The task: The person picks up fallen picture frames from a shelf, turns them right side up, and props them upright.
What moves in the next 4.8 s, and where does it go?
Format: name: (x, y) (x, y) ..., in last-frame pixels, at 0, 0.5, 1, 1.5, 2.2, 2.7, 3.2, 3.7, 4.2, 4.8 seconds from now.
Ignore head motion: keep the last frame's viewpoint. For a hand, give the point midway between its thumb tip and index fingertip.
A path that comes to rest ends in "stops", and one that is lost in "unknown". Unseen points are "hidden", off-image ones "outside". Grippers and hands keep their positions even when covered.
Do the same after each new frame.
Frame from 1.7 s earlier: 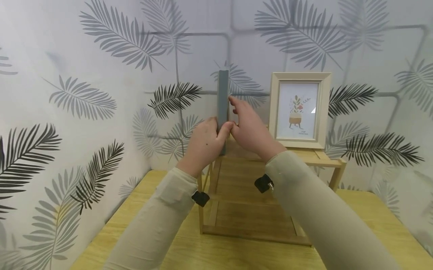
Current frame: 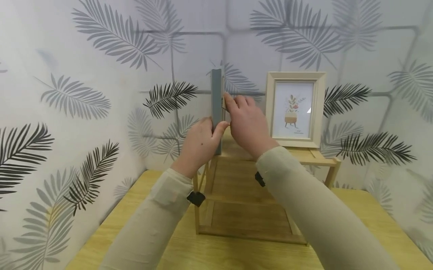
gray-blue picture frame: (217, 110) (217, 111) (216, 110) (218, 110) (219, 110) (220, 110) (227, 108) (234, 106) (237, 106) (238, 107)
left hand: (221, 130) (221, 130) (222, 127) (215, 116) (218, 110) (217, 110) (211, 112) (214, 115) (213, 118) (212, 121)
right hand: (229, 108) (234, 118) (220, 134) (217, 135) (220, 135) (220, 135) (233, 130) (246, 130) (255, 125) (258, 126)

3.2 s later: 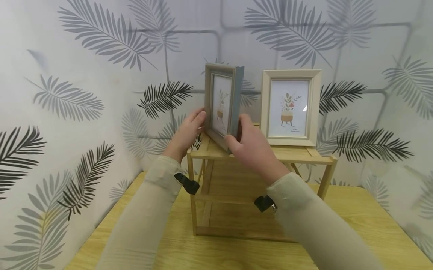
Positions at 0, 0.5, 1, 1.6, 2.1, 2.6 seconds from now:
gray-blue picture frame: (223, 106) (230, 105) stops
left hand: (207, 111) (209, 114) (208, 117) (208, 121) stops
right hand: (229, 129) (242, 129) (251, 124) (254, 124) stops

